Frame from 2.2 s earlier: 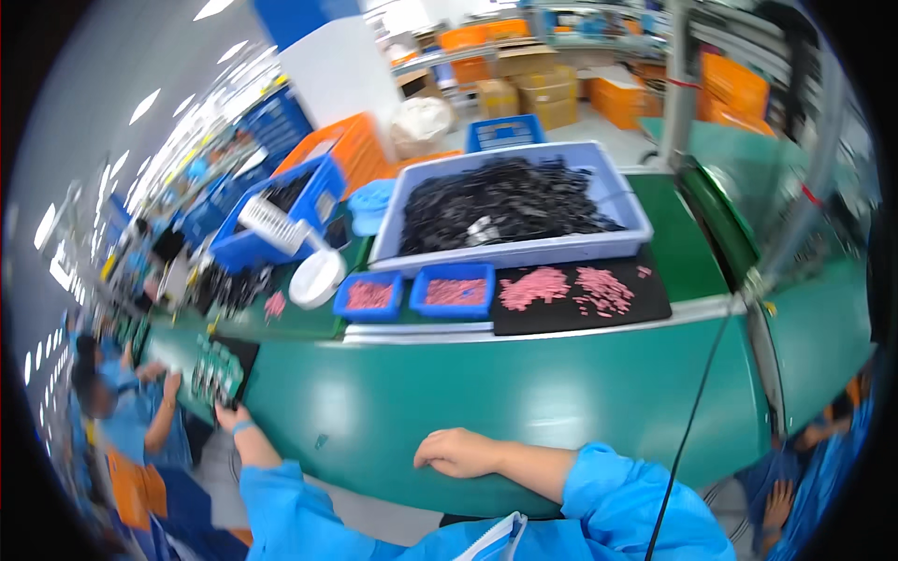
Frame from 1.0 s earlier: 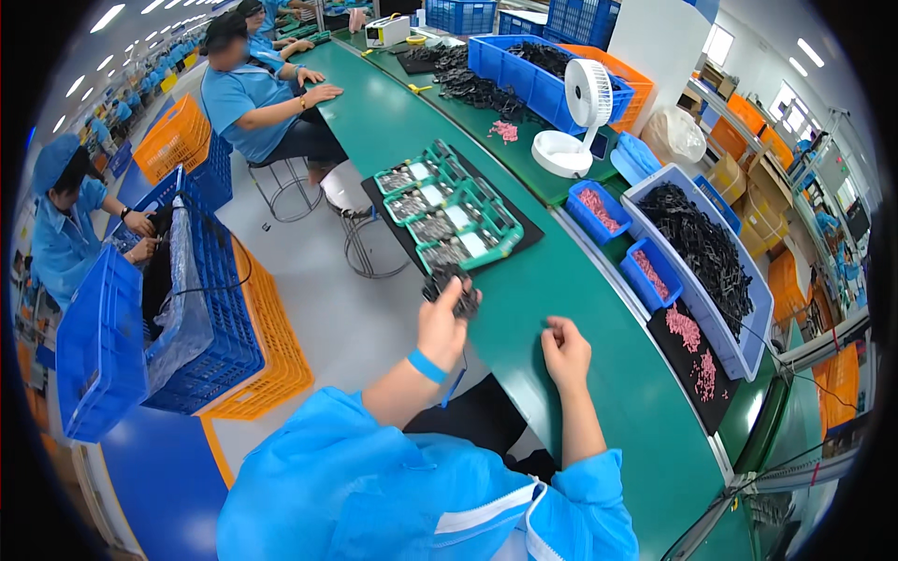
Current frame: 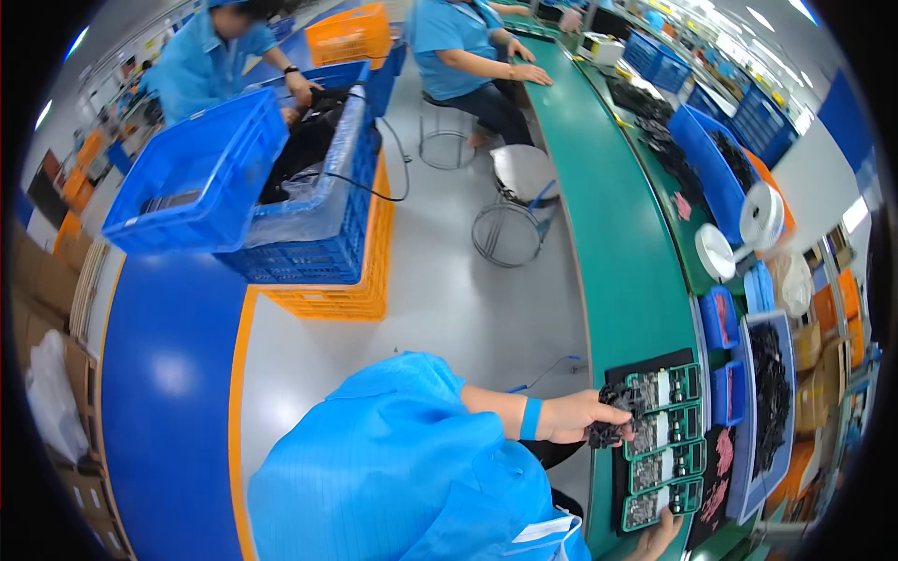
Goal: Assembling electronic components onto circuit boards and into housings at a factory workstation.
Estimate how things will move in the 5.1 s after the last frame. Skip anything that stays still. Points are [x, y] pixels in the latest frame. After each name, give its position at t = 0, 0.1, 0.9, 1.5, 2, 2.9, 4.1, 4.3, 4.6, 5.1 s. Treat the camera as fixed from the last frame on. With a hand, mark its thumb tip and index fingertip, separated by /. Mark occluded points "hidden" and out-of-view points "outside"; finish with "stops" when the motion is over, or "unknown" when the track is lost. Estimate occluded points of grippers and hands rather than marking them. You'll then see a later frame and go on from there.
bunch of black plastic parts: [616, 415] [612, 393] [620, 414] [623, 418] [591, 395] [602, 403] [603, 429] [601, 425] [605, 413] [606, 402]
small black plastic frame: hidden hidden hidden hidden hidden hidden [607, 450] [593, 457] [608, 445] [639, 450]
left hand: [627, 414]/[634, 416] [622, 388]/[629, 393] [627, 415]/[633, 429] [624, 399]/[638, 421] [591, 374]/[605, 391] [605, 383]/[618, 400] [608, 433]/[613, 436] [603, 440]/[608, 436] [608, 431]/[616, 419] [610, 419]/[617, 413]
right hand: [664, 511]/[680, 496] [665, 518]/[680, 506] [618, 441]/[630, 438] [628, 438]/[640, 431] [644, 418]/[650, 406] [631, 424]/[638, 415] [607, 456]/[621, 456] [599, 463]/[607, 462] [602, 456]/[615, 453] [641, 458]/[642, 452]

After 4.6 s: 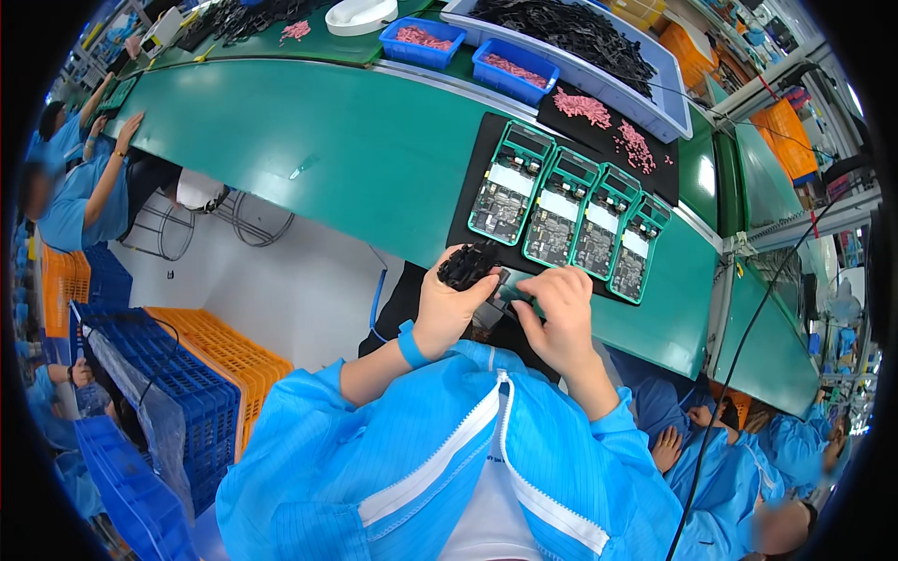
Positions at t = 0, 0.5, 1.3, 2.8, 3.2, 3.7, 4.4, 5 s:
bunch of black plastic parts: [469, 266] [452, 259] [484, 261] [494, 273] [499, 278] [507, 284] [518, 284] [505, 278]
small black plastic frame: [511, 292] [555, 245] stops
left hand: [494, 277]/[487, 255] [480, 267]/[480, 251] [484, 261]/[509, 252] [507, 279]/[512, 275] [477, 255]/[516, 268] [486, 260]/[526, 270] [527, 301]/[538, 281] [516, 274]/[525, 271]
right hand: [523, 304]/[527, 290] [568, 246]/[560, 242] [505, 280]/[516, 261] [606, 259]/[605, 255] [599, 258]/[595, 254] [579, 272]/[583, 255] [553, 281]/[557, 271] [559, 297]/[561, 293]

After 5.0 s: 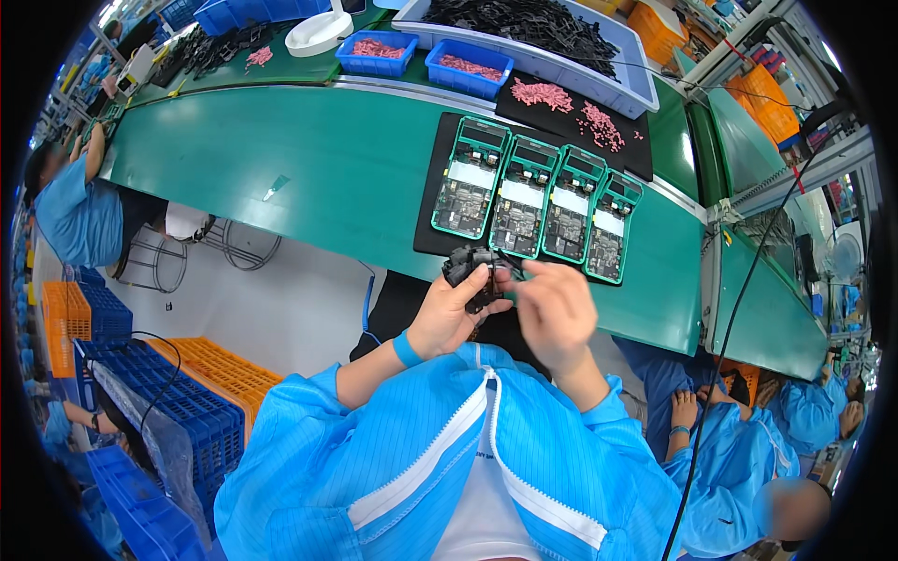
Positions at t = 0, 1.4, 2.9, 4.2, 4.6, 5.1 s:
black tray with four green housings: [532, 198] [532, 198] [532, 198] [545, 207] [556, 210] [608, 230]
bunch of black plastic parts: [474, 275] [451, 222] [358, 193] [337, 188] [285, 186] [219, 165]
left hand: [484, 269]/[494, 265] [467, 218]/[473, 206] [369, 187]/[365, 175] [358, 182]/[354, 173] [303, 179]/[302, 173] [228, 159]/[234, 156]
right hand: [530, 287]/[529, 283] [600, 251]/[598, 249] [516, 219]/[519, 197] [623, 232]/[629, 242] [644, 231]/[654, 236] [664, 259]/[674, 268]

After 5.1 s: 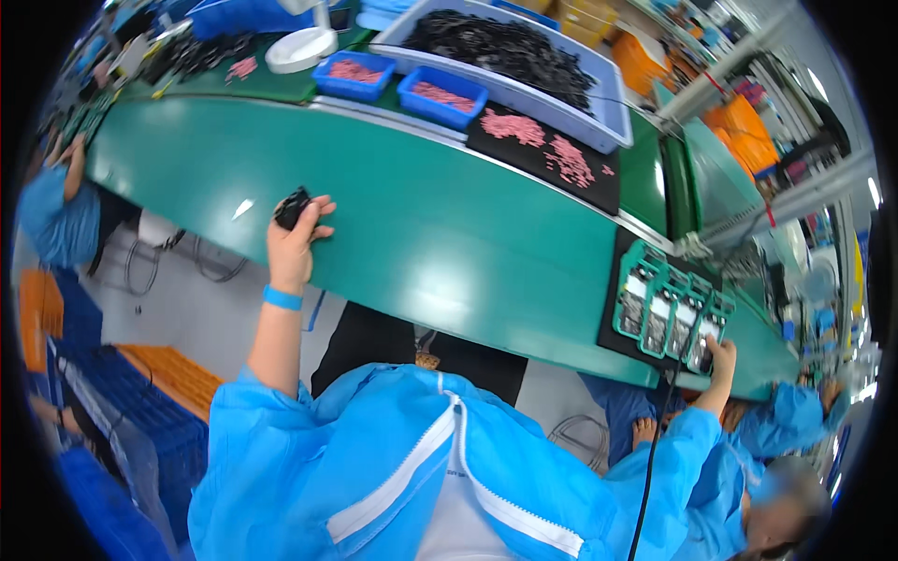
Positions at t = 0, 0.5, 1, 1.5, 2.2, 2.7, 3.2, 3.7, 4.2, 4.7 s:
bunch of black plastic parts: [292, 209] [419, 280] [428, 277] [435, 219] [492, 171] [494, 174] [484, 165] [490, 167] [460, 138] [448, 141]
left hand: [313, 205]/[314, 198] [408, 249]/[438, 272] [425, 252]/[453, 268] [449, 206]/[455, 213] [515, 191]/[504, 161] [514, 181]/[512, 170] [507, 165]/[504, 171] [509, 168]/[504, 174] [476, 134]/[484, 139] [471, 142]/[476, 131]
right hand: [708, 336]/[711, 341] [668, 302]/[675, 293] [463, 274]/[461, 254] [469, 207]/[460, 196] [497, 191]/[500, 187] [500, 189]/[499, 184] [549, 72]/[563, 68] [571, 58]/[572, 57] [505, 107]/[500, 96] [473, 166]/[486, 139]

